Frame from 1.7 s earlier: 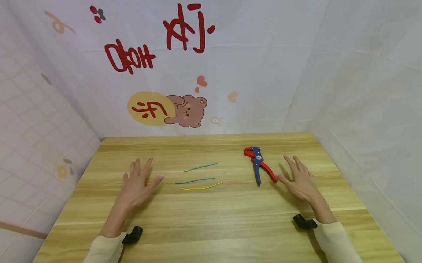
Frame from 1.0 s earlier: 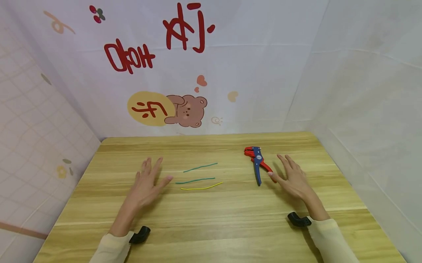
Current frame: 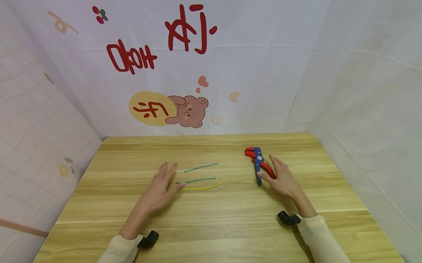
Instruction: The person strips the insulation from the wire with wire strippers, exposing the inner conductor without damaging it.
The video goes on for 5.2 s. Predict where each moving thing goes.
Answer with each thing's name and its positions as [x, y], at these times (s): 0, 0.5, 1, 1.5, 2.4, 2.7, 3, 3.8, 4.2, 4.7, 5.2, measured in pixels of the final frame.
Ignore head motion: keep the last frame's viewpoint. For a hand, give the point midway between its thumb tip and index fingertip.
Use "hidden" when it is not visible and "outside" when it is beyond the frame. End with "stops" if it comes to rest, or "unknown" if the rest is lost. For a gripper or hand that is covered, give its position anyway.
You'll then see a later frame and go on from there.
left hand: [179, 174] [186, 176] [194, 180] [200, 184] [208, 191] [208, 192] [207, 193] [206, 191] [204, 188] [204, 185] [203, 183]
right hand: [266, 165] [263, 164] [261, 163] [258, 163] [258, 166] [258, 167] [258, 170] [256, 168] [256, 166] stops

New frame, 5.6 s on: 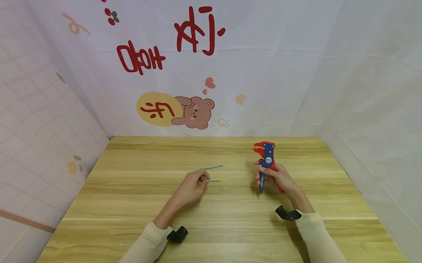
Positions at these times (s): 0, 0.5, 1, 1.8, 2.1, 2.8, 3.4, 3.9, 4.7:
red and blue wire stripper: [268, 163] [265, 162] [263, 162] [257, 162] [254, 162] [250, 161] [249, 162] [248, 163] [246, 166]
yellow wire: [206, 181] [207, 175] [207, 171] [207, 158] [206, 156] [208, 151] [210, 150] stops
left hand: [208, 183] [209, 177] [211, 172] [210, 160] [209, 157] [213, 152] stops
right hand: [259, 167] [255, 167] [253, 164] [246, 168] [244, 168] [239, 167] [238, 169] [237, 171] [234, 175]

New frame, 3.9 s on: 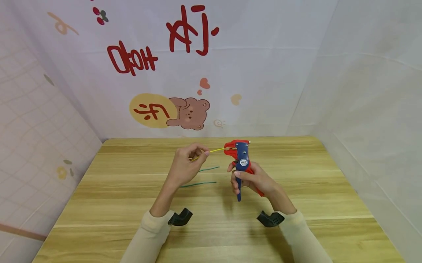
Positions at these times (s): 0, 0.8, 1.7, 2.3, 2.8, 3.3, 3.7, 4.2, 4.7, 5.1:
red and blue wire stripper: [243, 165] [241, 168] [240, 169] [240, 169] [240, 169] [240, 169] [239, 170] stops
right hand: [232, 173] [229, 178] [230, 180] [230, 181] [229, 182] [228, 182] [227, 182] [225, 184] stops

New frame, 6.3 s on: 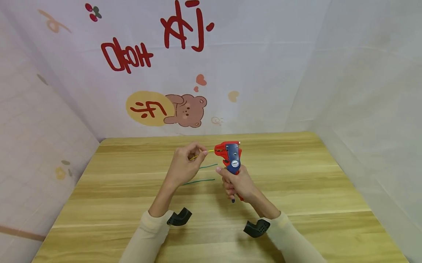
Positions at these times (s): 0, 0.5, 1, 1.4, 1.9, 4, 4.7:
red and blue wire stripper: [235, 167] [232, 167] [235, 167] [236, 165] [235, 167] [264, 152] [251, 157]
yellow wire: [204, 152] [202, 153] [205, 152] [207, 152] [204, 154] [155, 143] [179, 150]
left hand: [208, 154] [205, 154] [208, 153] [209, 154] [207, 155] [162, 143] [183, 151]
right hand: [222, 177] [219, 179] [223, 179] [225, 180] [223, 180] [248, 163] [239, 167]

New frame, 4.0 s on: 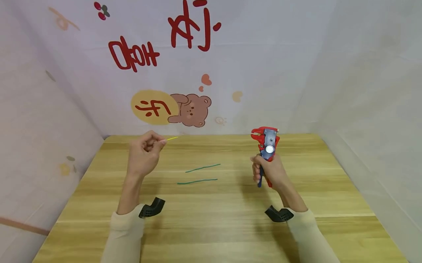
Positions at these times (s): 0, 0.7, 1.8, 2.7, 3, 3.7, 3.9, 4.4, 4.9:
red and blue wire stripper: [269, 153] [256, 158] [260, 157] [264, 156] stops
yellow wire: [160, 142] [184, 150] [196, 157] [198, 166] [198, 170] [199, 187] [199, 193] [199, 195] [199, 197]
left hand: [167, 142] [188, 150] [202, 158] [203, 169] [204, 172] [204, 190] [204, 196] [204, 195] [205, 184]
right hand: [252, 163] [243, 167] [250, 165] [253, 163] [254, 161] stops

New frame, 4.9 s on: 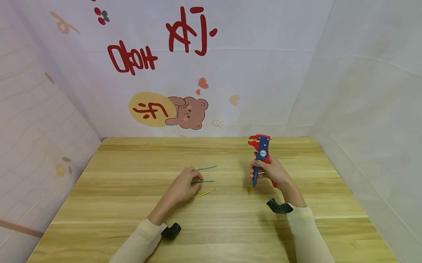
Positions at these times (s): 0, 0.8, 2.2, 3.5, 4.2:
red and blue wire stripper: [262, 157] [260, 158] [256, 160] [248, 162] [244, 165]
green wire: [195, 183] [196, 184] [199, 173] [200, 164] [201, 161]
left hand: [202, 185] [200, 185] [204, 175] [208, 166] [208, 161]
right hand: [252, 164] [250, 166] [245, 169] [237, 172] [233, 176]

